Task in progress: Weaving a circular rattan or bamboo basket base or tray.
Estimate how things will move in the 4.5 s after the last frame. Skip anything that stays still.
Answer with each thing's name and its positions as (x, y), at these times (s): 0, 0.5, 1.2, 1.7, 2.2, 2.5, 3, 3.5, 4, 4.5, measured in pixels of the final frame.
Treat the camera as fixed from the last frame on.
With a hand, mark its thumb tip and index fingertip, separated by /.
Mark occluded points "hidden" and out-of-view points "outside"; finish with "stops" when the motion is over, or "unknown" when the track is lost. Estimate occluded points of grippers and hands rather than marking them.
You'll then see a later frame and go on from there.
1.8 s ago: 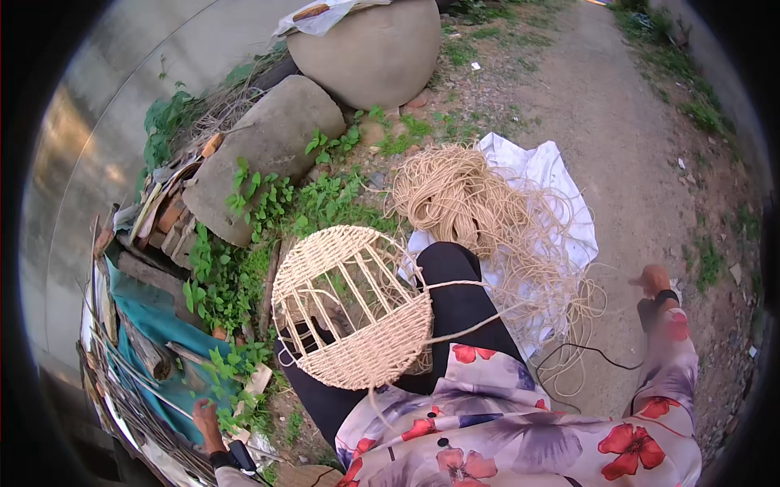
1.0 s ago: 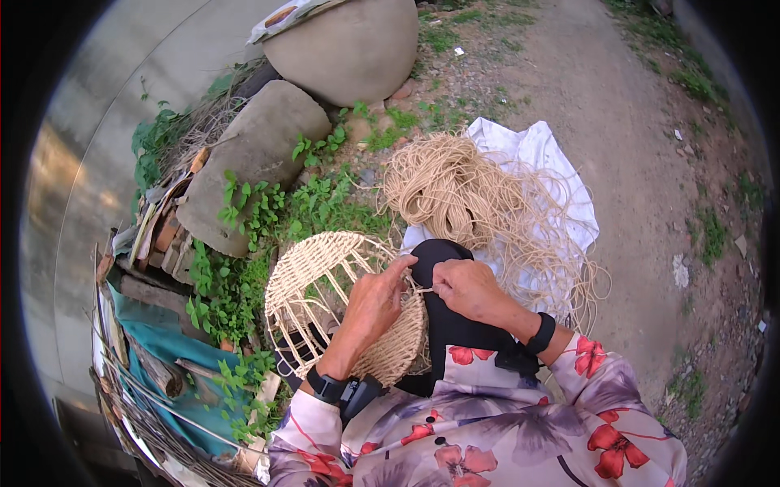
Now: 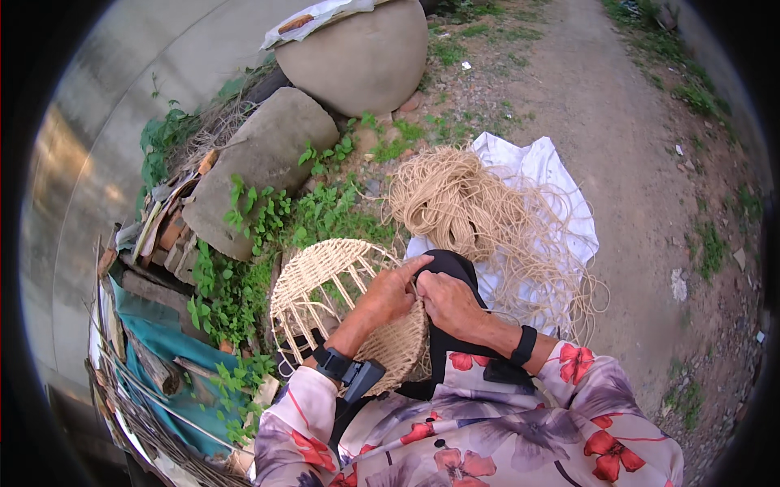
partly woven round basket with open ribs: (349, 317) (349, 315) (350, 316) (350, 316) (349, 315) (350, 315) (352, 314) (355, 314) (360, 312) (374, 304)
tan weaving cord strand: (418, 296) (440, 306) (422, 296) (421, 298) (414, 291) (412, 286) (407, 286) (405, 298) (366, 311) (396, 309)
left hand: (408, 295)/(428, 257) (408, 296)/(429, 265) (407, 297)/(431, 259) (408, 298)/(426, 272) (397, 294)/(406, 276) (405, 295)/(401, 274) (400, 297)/(393, 293) (395, 318)/(391, 317) (354, 327)/(354, 311) (385, 309)/(393, 270)
right hand: (428, 298)/(427, 291) (468, 315)/(467, 314) (429, 296)/(433, 293) (430, 306)/(432, 301) (427, 299)/(430, 295) (427, 297)/(429, 291) (419, 289)/(424, 287) (421, 292)/(430, 288) (377, 309)/(383, 314) (395, 298)/(399, 295)

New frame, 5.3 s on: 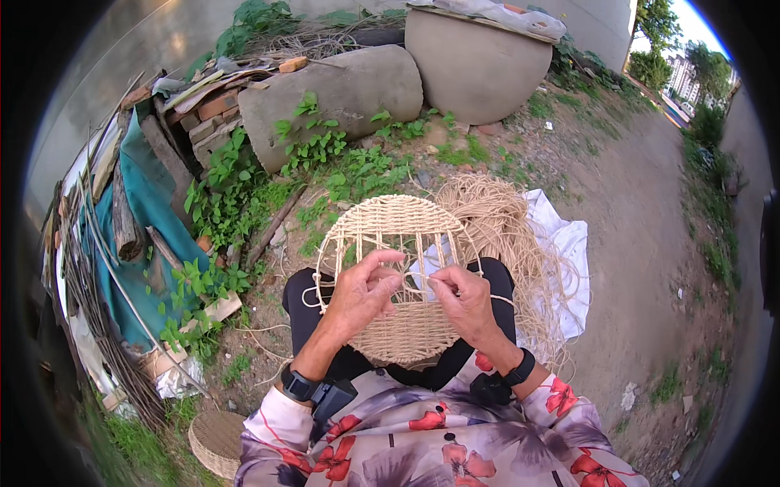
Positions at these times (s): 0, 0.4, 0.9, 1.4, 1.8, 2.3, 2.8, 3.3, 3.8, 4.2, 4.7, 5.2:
partly woven round basket with open ribs: (397, 279) (400, 278) (401, 278) (403, 278) (403, 280) (397, 280) (377, 280) (394, 278) (396, 278) (397, 280) (403, 278) (408, 278)
tan weaving cord strand: (414, 276) (414, 274) (388, 281) (377, 279) (386, 274) (338, 279) (330, 280) (336, 296) (316, 305) (333, 302) (326, 307) (294, 299)
left hand: (398, 281)/(401, 258) (401, 284)/(425, 256) (324, 273)/(316, 257) (352, 277)/(348, 252) (374, 287)/(393, 257) (297, 276)/(288, 257) (305, 284)/(294, 264) (339, 311)/(337, 304) (299, 314)/(296, 309) (331, 308)/(325, 307) (316, 307)/(309, 290) (258, 315)/(250, 306)
right hand: (428, 287)/(428, 284) (419, 284)/(422, 284) (464, 260)/(466, 262) (396, 289)/(391, 283) (391, 288)/(396, 286) (451, 256)/(450, 257) (368, 282)/(363, 277) (352, 296)/(355, 295) (384, 282)/(376, 260) (446, 294)/(445, 292) (453, 302)/(450, 300) (473, 302)/(468, 299)

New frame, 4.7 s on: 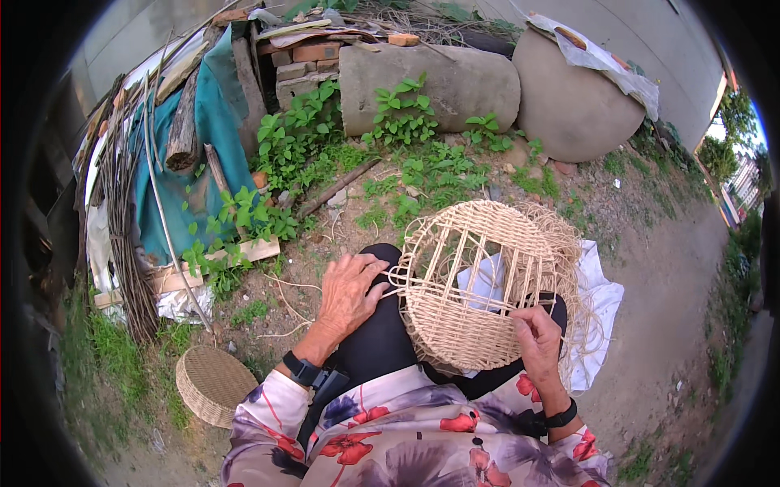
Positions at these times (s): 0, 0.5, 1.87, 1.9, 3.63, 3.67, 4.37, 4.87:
tan weaving cord strand: (392, 287) (349, 266) (501, 310) (502, 310) (391, 286) (392, 287) (403, 262) (399, 294)
left hand: (378, 283)/(377, 263) (307, 270)/(300, 258) (484, 307)/(486, 301) (485, 307)/(485, 301) (374, 289)/(371, 288) (380, 289)/(376, 286) (366, 270)/(367, 264) (396, 281)/(403, 251)
right hand: (518, 321)/(514, 319) (531, 327)/(527, 322) (527, 331)/(522, 313) (526, 333)/(521, 314) (411, 291)/(410, 284) (405, 292)/(405, 285) (443, 272)/(453, 277) (427, 281)/(425, 277)

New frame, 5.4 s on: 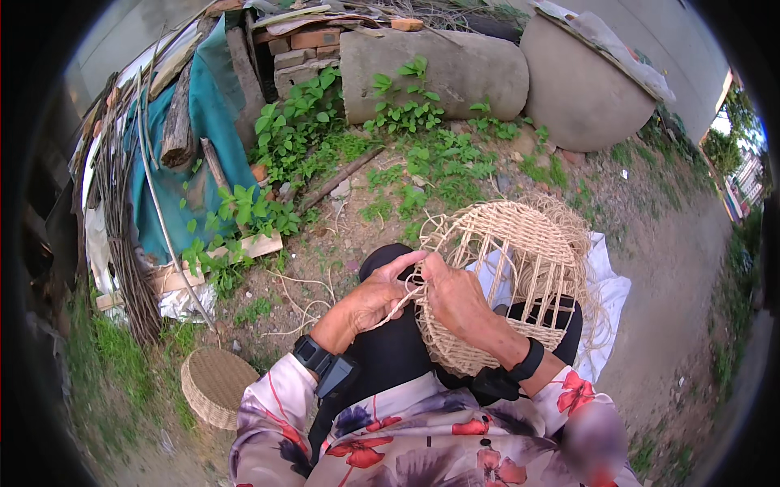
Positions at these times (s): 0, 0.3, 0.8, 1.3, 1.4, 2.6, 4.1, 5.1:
tan weaving cord strand: (403, 301) (417, 323) (397, 331) (396, 338) (395, 334) (339, 285) (449, 268) (431, 245)
left hand: (416, 294)/(421, 254) (412, 288)/(407, 258) (388, 292)/(391, 255) (389, 288)/(386, 264) (387, 283)/(383, 259) (521, 142)/(526, 130) (412, 300)/(408, 296) (429, 296)/(431, 294)
right hand: (433, 286)/(432, 269) (447, 280)/(442, 269) (411, 291)/(411, 283) (393, 287)/(397, 275) (395, 283)/(399, 269) (523, 308)/(520, 305) (490, 280)/(472, 305) (441, 274)/(439, 257)

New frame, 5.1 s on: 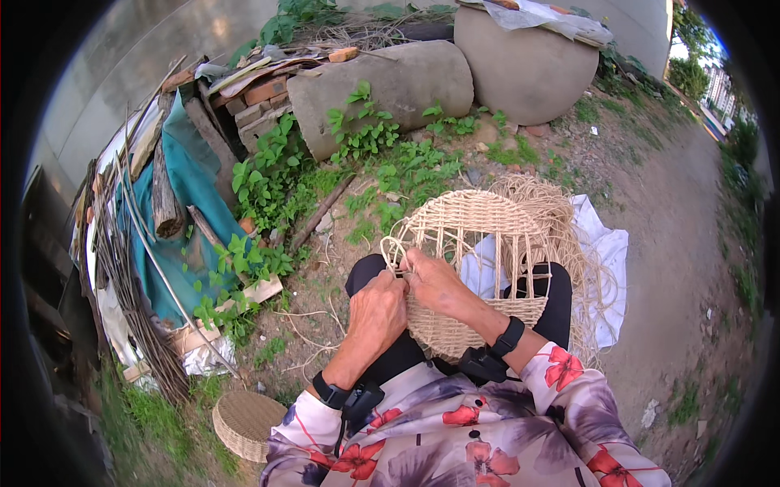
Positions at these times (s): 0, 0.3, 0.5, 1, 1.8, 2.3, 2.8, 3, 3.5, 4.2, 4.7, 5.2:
partly woven round basket with open ribs: (472, 275) (470, 274) (468, 274) (464, 273) (463, 274) (459, 273) stops
tan weaving cord strand: (390, 250) (396, 252) (433, 278) (454, 243) (475, 284) (477, 270) (465, 267) (491, 279) stops
left hand: (399, 295)/(401, 292) (398, 300)/(402, 295) (398, 298)/(403, 293) (435, 291)/(432, 288) (440, 296)/(439, 294) (468, 294)/(465, 292) (467, 298)/(464, 296) (466, 299)/(464, 297) (375, 345)/(375, 341) (386, 345)/(386, 341) stops
right hand: (408, 274)/(402, 259) (427, 287)/(425, 263) (453, 290)/(448, 270) (479, 249)/(474, 248) (504, 296)/(506, 289) (493, 258)/(489, 258) (479, 285)/(481, 269) (524, 290)/(528, 280) (522, 290)/(524, 282) stops

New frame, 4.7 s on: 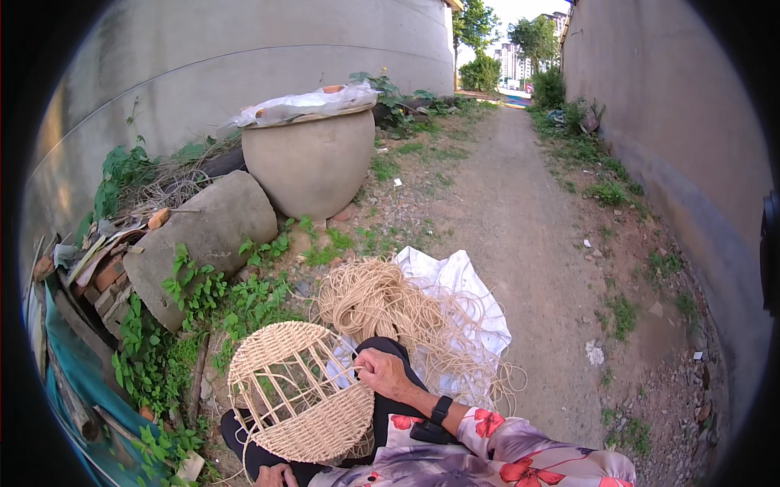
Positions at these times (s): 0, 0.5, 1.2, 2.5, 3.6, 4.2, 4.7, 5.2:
partly woven round basket with open ribs: (301, 390) (301, 390) (300, 390) (302, 392) (312, 380) (319, 371) (304, 369) (296, 394)
tan weaving cord strand: (336, 376) (336, 377) (336, 376) (331, 383) (256, 460) (256, 458) (251, 468) (245, 458)
left hand: (287, 470)/(287, 468) (287, 470)/(286, 468) (286, 469)/(285, 468) (288, 473)/(288, 472) (299, 463)/(294, 462) (297, 460)/(294, 462) (283, 465)/(282, 466) (263, 445)/(259, 443)
right hand: (362, 372)/(360, 366) (362, 373)/(361, 368) (362, 374)/(359, 366) (362, 374)/(365, 371) (354, 353)/(348, 350) (388, 347)/(380, 340) (366, 349)/(361, 343) (362, 363)/(363, 362)

